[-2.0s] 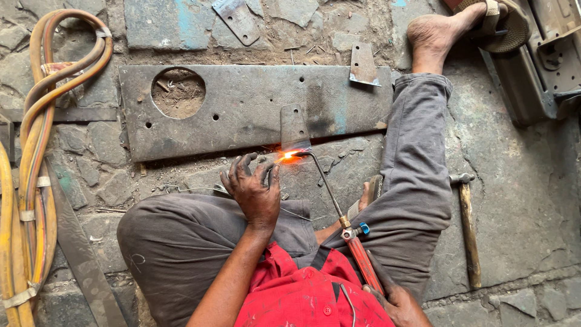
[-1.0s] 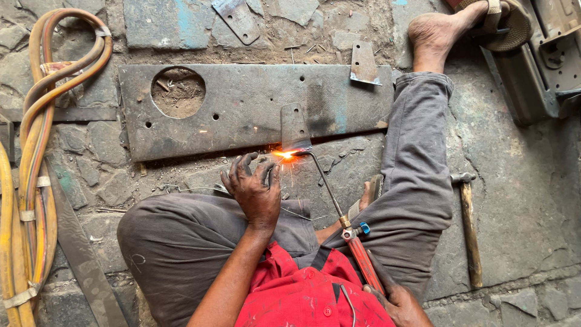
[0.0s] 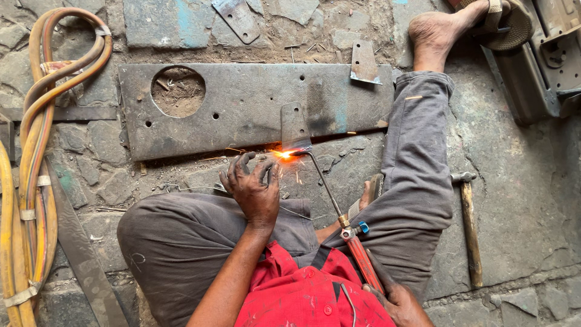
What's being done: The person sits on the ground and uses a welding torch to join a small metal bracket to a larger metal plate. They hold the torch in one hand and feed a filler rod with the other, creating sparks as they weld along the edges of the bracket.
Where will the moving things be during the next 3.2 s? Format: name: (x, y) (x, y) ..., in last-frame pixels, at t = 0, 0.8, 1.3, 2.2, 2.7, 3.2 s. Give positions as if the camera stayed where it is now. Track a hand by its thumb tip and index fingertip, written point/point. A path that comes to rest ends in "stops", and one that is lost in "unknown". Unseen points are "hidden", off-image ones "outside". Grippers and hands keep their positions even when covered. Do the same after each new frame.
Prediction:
thin metal filler rod: (276, 161) (276, 163) (274, 165) (268, 166) (276, 191) (284, 216)
left hand: (278, 168)/(272, 164) (278, 170)/(272, 165) (276, 172)/(269, 168) (272, 174)/(266, 170) (268, 177)/(257, 166) (261, 210)/(265, 203)
right hand: (366, 289)/(367, 258) (366, 290)/(368, 258) (362, 292)/(365, 258) (359, 293)/(360, 262) (368, 281)/(363, 259) (363, 272)/(355, 251)

